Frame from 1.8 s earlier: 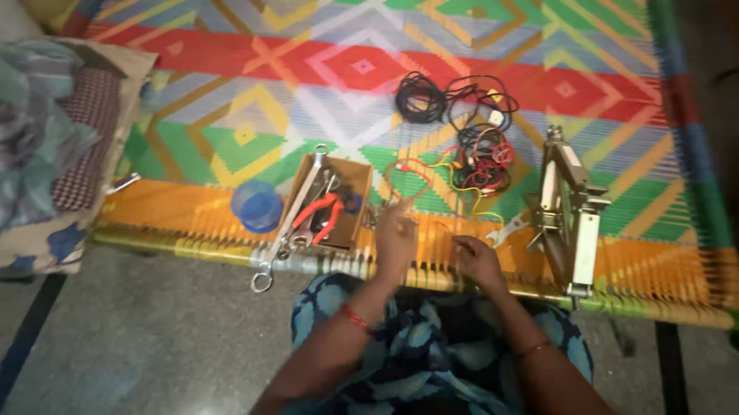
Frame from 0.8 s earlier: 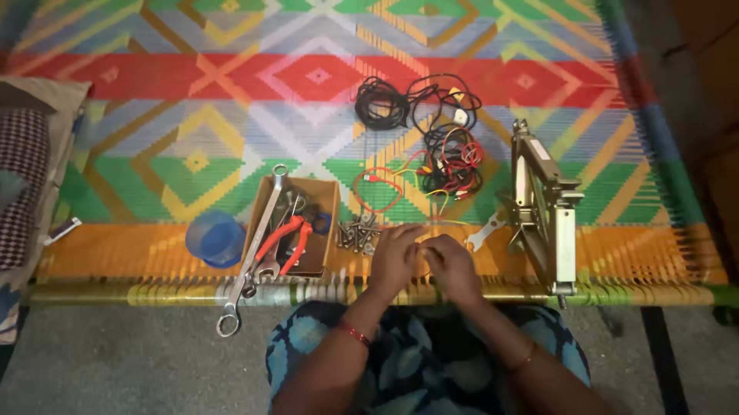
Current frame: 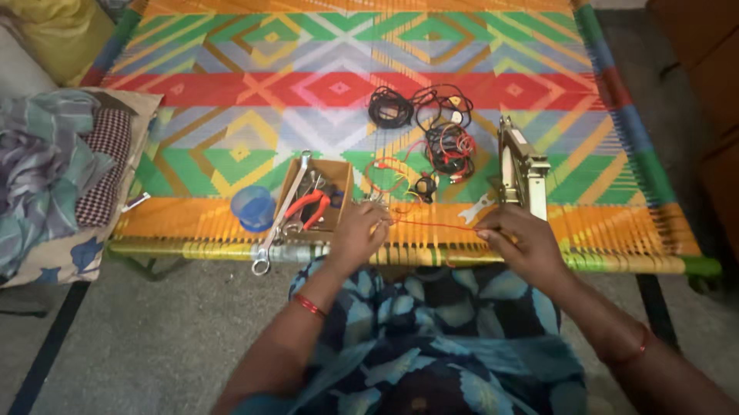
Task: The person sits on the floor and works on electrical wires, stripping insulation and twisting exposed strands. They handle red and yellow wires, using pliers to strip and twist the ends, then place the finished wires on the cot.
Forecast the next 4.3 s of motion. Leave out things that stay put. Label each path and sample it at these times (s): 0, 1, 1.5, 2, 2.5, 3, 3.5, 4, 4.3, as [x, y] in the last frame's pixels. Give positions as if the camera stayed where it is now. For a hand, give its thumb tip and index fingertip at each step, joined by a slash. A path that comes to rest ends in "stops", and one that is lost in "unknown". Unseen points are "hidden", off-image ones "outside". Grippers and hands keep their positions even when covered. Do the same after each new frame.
thin red wire: [433, 225] [386, 250] [380, 254] [371, 258] [361, 254] [353, 250] [377, 235] [363, 233] [374, 238]
thin yellow wire: [398, 190] [387, 225] [386, 258] [364, 262] [371, 266] [411, 261] [469, 228] [397, 275] [413, 269]
small black cable coil: [425, 188] [404, 203] [408, 215] [421, 203] [415, 192] stops
left hand: [385, 225]/[388, 221] [375, 244]/[380, 250] [369, 246]/[373, 261] [359, 239]/[359, 254] [337, 234]/[338, 248] [316, 225]/[313, 245] [320, 223]/[329, 225] [350, 226]/[356, 224] [361, 230]/[366, 230]
right hand: [484, 235]/[484, 230] [436, 235]/[432, 226] [409, 246]/[398, 229] [431, 238]/[431, 221] [380, 266]/[379, 253] [408, 242]/[407, 223] [482, 200]/[480, 191] [418, 259]/[413, 258] [433, 260]/[430, 255]

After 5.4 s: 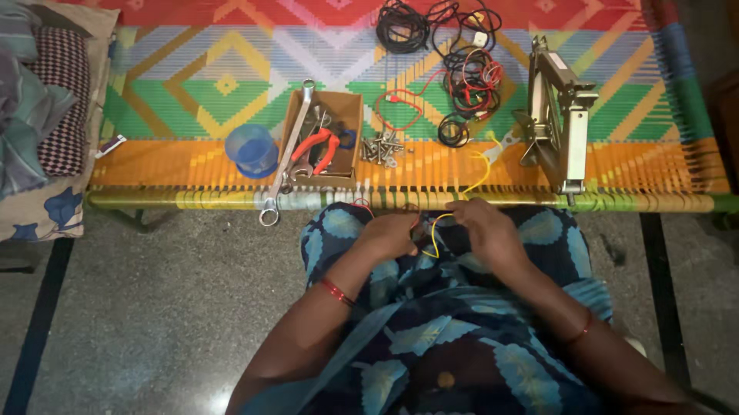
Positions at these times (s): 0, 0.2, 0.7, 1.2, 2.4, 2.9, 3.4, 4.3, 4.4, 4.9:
thin red wire: [410, 213] [413, 214] [414, 221] [409, 216] [412, 221] [411, 222] [421, 223] [421, 221] [414, 237] [389, 187]
thin yellow wire: [471, 188] [460, 190] [485, 185] [462, 194] [454, 212] [426, 227] [459, 203] [452, 198] [459, 189] [474, 128]
left hand: [415, 254]/[413, 230] [418, 249]/[421, 229] [411, 254]/[410, 241] [413, 243]/[406, 237] [409, 241]/[409, 244] [411, 230]/[410, 246] [426, 245]/[420, 249] [426, 247]/[422, 242] [421, 233]/[410, 231] [377, 181]/[387, 184]
right hand: [469, 218]/[455, 206] [461, 224]/[445, 210] [482, 224]/[467, 214] [446, 224]/[439, 216] [438, 245]/[435, 240] [422, 291]/[433, 282] [446, 237]/[450, 234] [437, 240]/[443, 239] [444, 233]/[449, 230] [457, 160]/[463, 136]

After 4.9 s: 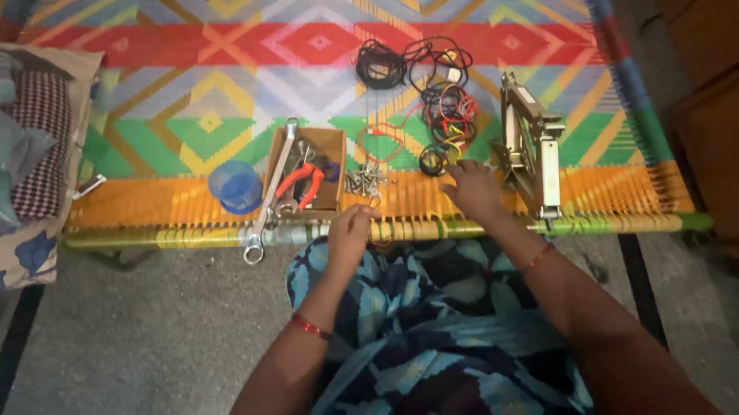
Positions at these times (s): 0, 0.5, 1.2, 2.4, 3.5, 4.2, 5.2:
thin red wire: [376, 219] [418, 232] [484, 201] [415, 252] [430, 250] [434, 258] [396, 246]
left hand: [365, 214]/[375, 217] [407, 244]/[420, 246] [390, 228]/[396, 234] [399, 234]/[399, 232] [425, 251]/[422, 250] [432, 259]/[426, 258] [377, 218]/[382, 215]
right hand: [442, 190]/[446, 167] [426, 236]/[425, 203] [560, 171]/[548, 171] [423, 264]/[424, 258] [435, 255]/[435, 247] [438, 260]/[436, 252] [421, 267]/[406, 273]

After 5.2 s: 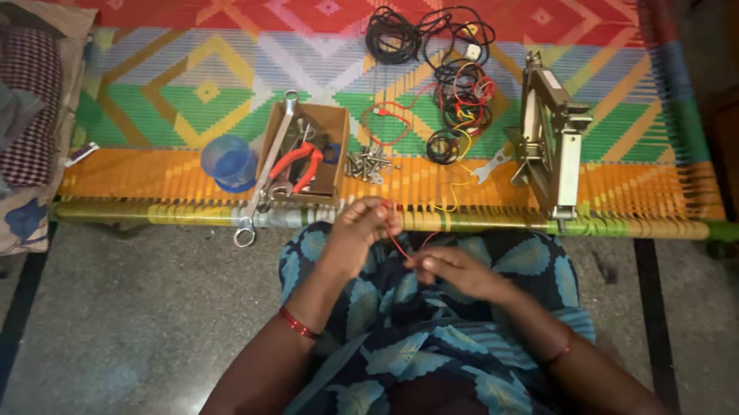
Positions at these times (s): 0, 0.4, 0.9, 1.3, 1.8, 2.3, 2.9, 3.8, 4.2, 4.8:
thin red wire: [400, 240] [425, 236] [424, 247] [429, 246] [430, 251] [421, 240] [424, 244] [424, 247] [432, 252] [429, 244]
left hand: [381, 209]/[387, 206] [406, 228]/[409, 227] [417, 244]/[421, 247] [419, 240]/[422, 243] [423, 254]/[421, 255] [414, 238]/[413, 238] [417, 245]/[419, 249] [421, 251]/[426, 250] [425, 252]/[432, 255] [422, 246]/[424, 235]
right hand: [424, 263]/[408, 268] [493, 212]/[483, 228] [428, 278]/[410, 268] [436, 281]/[421, 263] [445, 282]/[439, 274] [427, 271]/[425, 260] [427, 270]/[433, 268] [421, 267]/[424, 261] [442, 252]/[432, 232] [443, 246]/[438, 239]

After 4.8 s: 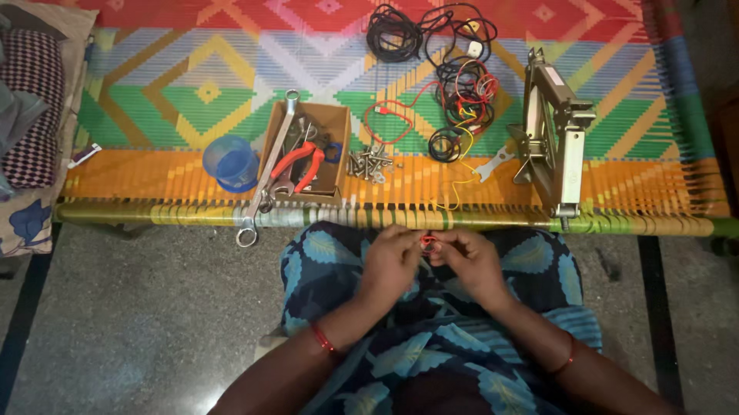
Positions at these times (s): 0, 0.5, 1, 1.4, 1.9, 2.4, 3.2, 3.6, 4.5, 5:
thin red wire: [427, 243] [425, 241] [426, 245] [431, 244] [432, 245] [432, 248] [432, 247] [429, 251] [422, 244] [400, 231]
left hand: [419, 246]/[422, 234] [416, 244]/[420, 248] [420, 248]/[425, 251] [420, 246]/[431, 248] [424, 251]/[433, 245] [419, 248]/[425, 219] [425, 249]/[427, 245] [422, 250]/[424, 246] [417, 242]/[418, 243] [397, 228]/[390, 226]
right hand: [441, 244]/[436, 237] [430, 257]/[431, 227] [426, 258]/[430, 233] [433, 253]/[442, 236] [433, 256]/[442, 240] [440, 249]/[435, 237] [437, 251]/[433, 236] [436, 249]/[435, 251] [441, 242]/[423, 249] [417, 276]/[399, 287]

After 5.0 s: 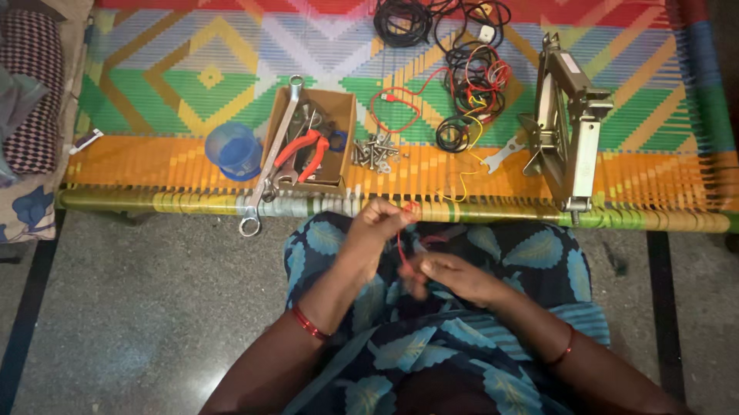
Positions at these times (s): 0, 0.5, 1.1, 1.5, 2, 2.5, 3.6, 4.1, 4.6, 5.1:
thin red wire: [408, 219] [387, 196] [431, 236] [441, 241] [438, 238] [431, 226] [419, 229] [427, 227] [435, 235] [436, 238]
left hand: [404, 216]/[397, 214] [378, 195]/[371, 197] [424, 245]/[418, 242] [425, 238]/[421, 237] [434, 242]/[425, 241] [428, 236]/[419, 233] [412, 225]/[414, 220] [421, 232]/[424, 223] [426, 234]/[429, 225] [427, 238]/[429, 233]
right hand: [423, 265]/[404, 276] [500, 226]/[504, 235] [484, 221]/[472, 223] [465, 265]/[465, 268] [474, 239]/[461, 233] [452, 249]/[439, 244] [432, 268]/[419, 247] [436, 262]/[422, 242] [447, 239]/[447, 223] [450, 239]/[445, 227]

